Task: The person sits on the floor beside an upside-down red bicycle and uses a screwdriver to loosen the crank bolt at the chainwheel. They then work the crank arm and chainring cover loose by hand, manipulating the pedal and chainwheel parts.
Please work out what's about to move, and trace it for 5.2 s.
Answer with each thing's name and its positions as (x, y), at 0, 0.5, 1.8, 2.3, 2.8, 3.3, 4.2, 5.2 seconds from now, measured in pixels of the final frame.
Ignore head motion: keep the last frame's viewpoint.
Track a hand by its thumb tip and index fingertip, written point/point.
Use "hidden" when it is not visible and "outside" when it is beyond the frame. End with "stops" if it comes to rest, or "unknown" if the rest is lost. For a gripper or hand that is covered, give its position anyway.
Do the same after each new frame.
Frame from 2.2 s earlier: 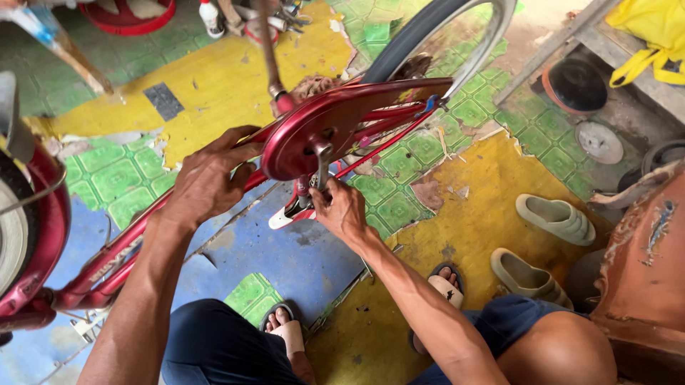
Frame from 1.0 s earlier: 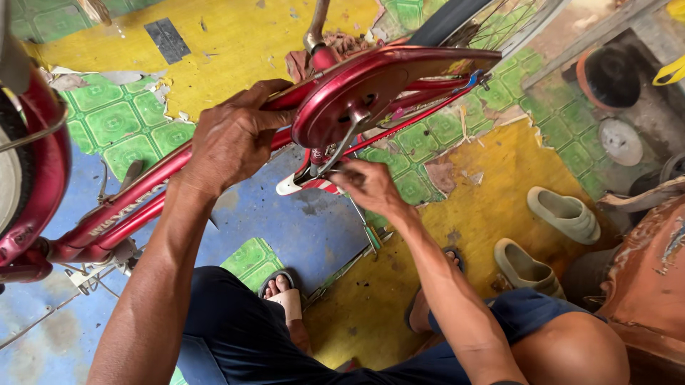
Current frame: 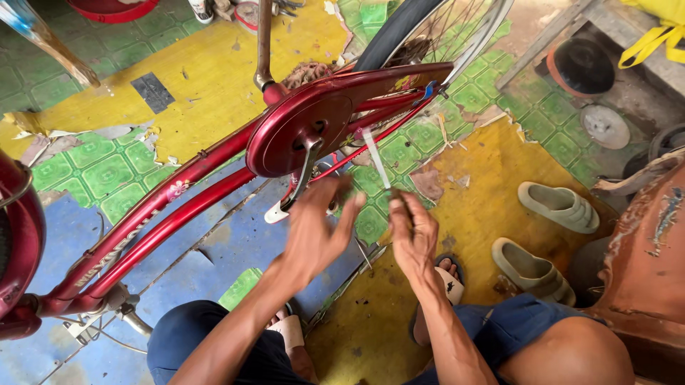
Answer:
green-handled screwdriver: (382, 173) (372, 165) (377, 159) (375, 156) (377, 158) (374, 153) (386, 238) (386, 266)
left hand: (358, 199)/(346, 182) (357, 140)/(361, 125) (352, 133)/(351, 128) (347, 130)/(348, 128) (346, 130)/(349, 123) (340, 131)/(347, 127) (350, 209)/(352, 210) (357, 229)/(358, 229)
right hand: (395, 205)/(388, 195) (385, 187)/(379, 182) (387, 171)/(391, 174) (382, 172)/(396, 159) (374, 169)/(388, 157) (376, 161)/(379, 153) (373, 234)/(373, 233) (365, 251)/(366, 253)

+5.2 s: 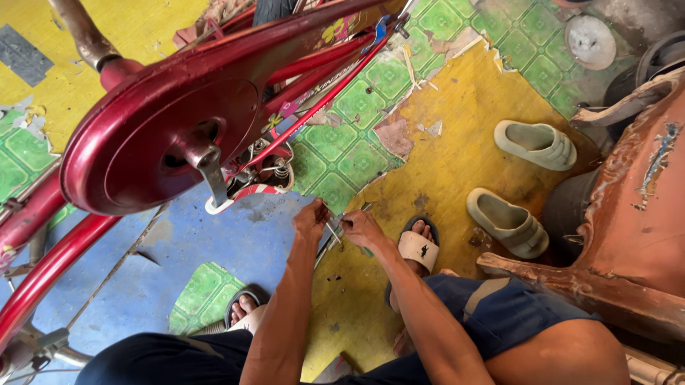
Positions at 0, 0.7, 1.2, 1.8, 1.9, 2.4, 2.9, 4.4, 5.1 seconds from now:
red bicycle: (134, 144) (134, 144) (130, 130) (126, 133) (127, 132) (126, 133) (123, 137) (145, 133) (153, 128)
metal crank arm: (212, 174) (212, 174) (212, 174) (208, 168) (211, 169) (208, 157) (210, 174) (282, 79) (270, 107)
left hand: (321, 189)/(323, 189) (308, 192)/(304, 187) (175, 160)/(164, 146) (167, 145)/(142, 131) (163, 146)/(144, 132) (149, 141)/(140, 136) (155, 145)/(139, 141) (72, 131)/(53, 132) (51, 122)/(61, 136)
right hand: (331, 216)/(333, 217) (292, 125)/(293, 112) (238, 118)/(230, 96) (233, 127)/(221, 99) (237, 120)/(223, 96) (227, 131)/(217, 102) (241, 130)/(224, 97) (327, 60)/(335, 45) (291, 119)/(300, 112)

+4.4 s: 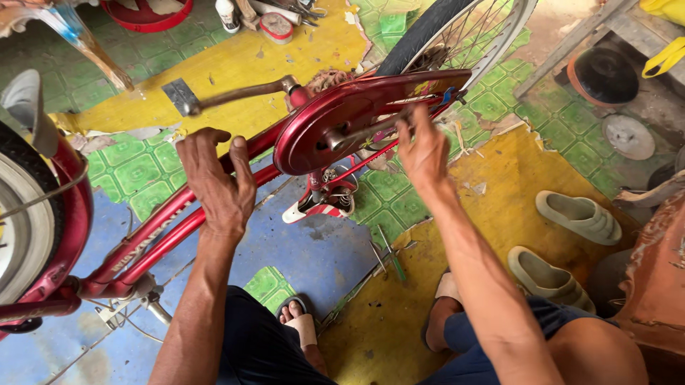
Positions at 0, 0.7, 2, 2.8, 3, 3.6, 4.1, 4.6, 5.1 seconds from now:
red bicycle: (302, 137) (302, 136) (299, 139) (298, 136) (299, 137) (302, 118) (297, 135) (292, 136) (286, 138)
metal crank arm: (369, 129) (350, 152) (364, 134) (360, 108) (367, 131) (317, 124) (335, 162) (290, 165) (290, 165)
left hand: (240, 139)/(229, 138) (231, 132)/(228, 142) (185, 118)/(222, 144) (194, 122)/(225, 143) (198, 122)/(226, 143) (195, 123)/(222, 144) (201, 124)/(223, 145) (199, 132)/(216, 148) (262, 183)/(234, 144)
right hand: (401, 123)/(408, 113) (361, 166)/(368, 161) (396, 151)/(398, 119) (374, 102)/(376, 56) (397, 146)/(404, 106) (281, 164)/(278, 127) (338, 183)/(330, 181) (322, 202)/(315, 193) (379, 262)/(391, 253)

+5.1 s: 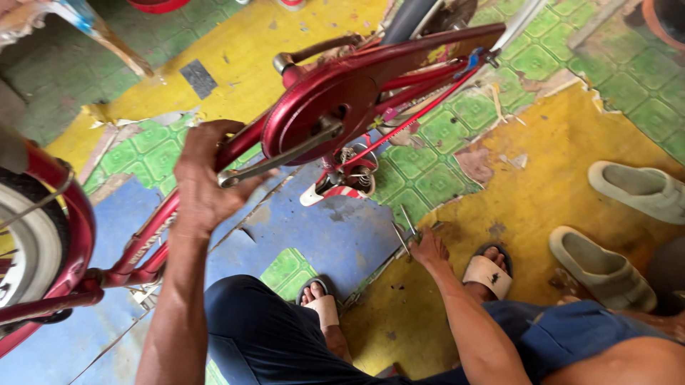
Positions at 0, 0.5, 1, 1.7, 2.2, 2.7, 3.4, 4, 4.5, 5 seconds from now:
green-handled screwdriver: (412, 228) (411, 226) (415, 239) (415, 239) (418, 226) (409, 212) (424, 162) (396, 146) (431, 163) (431, 170)
left hand: (271, 168)/(239, 130) (283, 155)/(243, 124) (286, 154)/(241, 128) (291, 155)/(244, 125) (291, 156)/(248, 118) (292, 178)/(242, 131) (360, 211)/(347, 186) (379, 155)/(382, 154) (365, 133)/(370, 133) (370, 131)/(374, 131)
right hand: (407, 239)/(419, 230) (408, 238)/(416, 227) (420, 243)/(422, 228) (412, 241)/(413, 232) (406, 223)/(419, 222) (392, 202)/(399, 210) (393, 166)/(397, 164) (391, 161)/(397, 153) (433, 179)/(441, 163) (434, 185)/(440, 170)

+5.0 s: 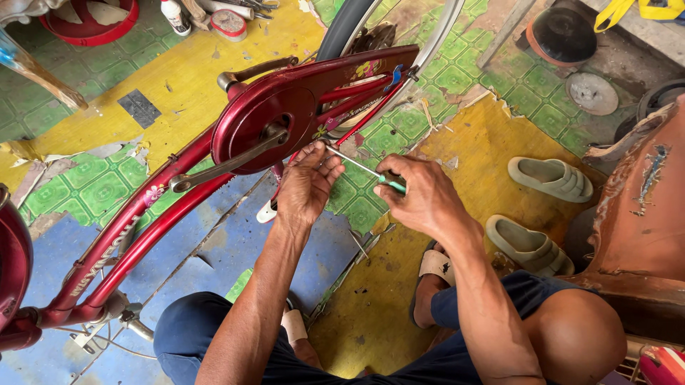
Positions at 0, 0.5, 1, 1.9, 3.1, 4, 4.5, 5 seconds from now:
green-handled screwdriver: (372, 173) (353, 168) (348, 155) (346, 152) (353, 150) (349, 145) (348, 148) (366, 169)
left hand: (317, 146)/(321, 146) (313, 136)/(312, 138) (316, 129)/(315, 124) (318, 130)/(323, 127) (326, 126)/(325, 134) (326, 128)/(327, 131) (326, 129)/(325, 132) (275, 170)/(270, 175)
right hand: (379, 189)/(383, 175) (356, 180)/(358, 168) (351, 170)/(356, 156) (345, 172)/(364, 149) (352, 167)/(372, 147) (358, 148)/(374, 162) (355, 158)/(369, 154) (381, 180)/(389, 178)

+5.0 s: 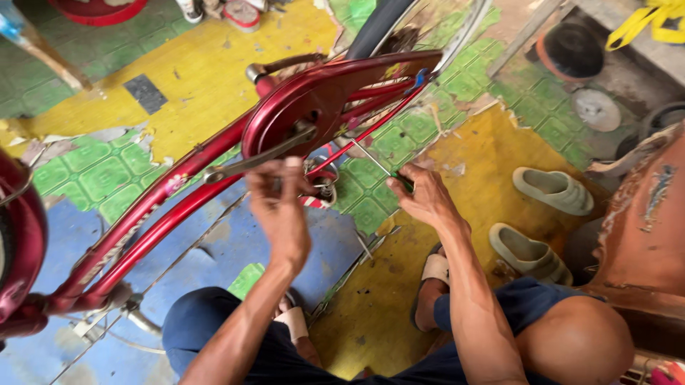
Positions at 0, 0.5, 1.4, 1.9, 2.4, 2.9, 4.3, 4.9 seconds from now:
red bicycle: (273, 120) (273, 120) (283, 125) (285, 126) (287, 126) (286, 125) (279, 131) (286, 127)
metal crank arm: (262, 157) (277, 128) (354, 113) (348, 129) (356, 123) (322, 155) (298, 93) (338, 143)
green-handled screwdriver: (385, 170) (359, 244) stops
left hand: (292, 165)/(285, 170) (257, 119)/(255, 120) (198, 113)/(199, 119) (167, 123)/(166, 152) (205, 145)/(197, 155) (199, 139)/(193, 152) (215, 153)/(197, 164) (215, 152)/(198, 163)
right hand: (390, 182)/(398, 180) (374, 189)/(383, 180) (399, 101)/(394, 83) (379, 143)/(373, 125) (389, 131)/(383, 117) (321, 191)/(313, 185) (297, 135)/(293, 103) (350, 170)/(343, 173)

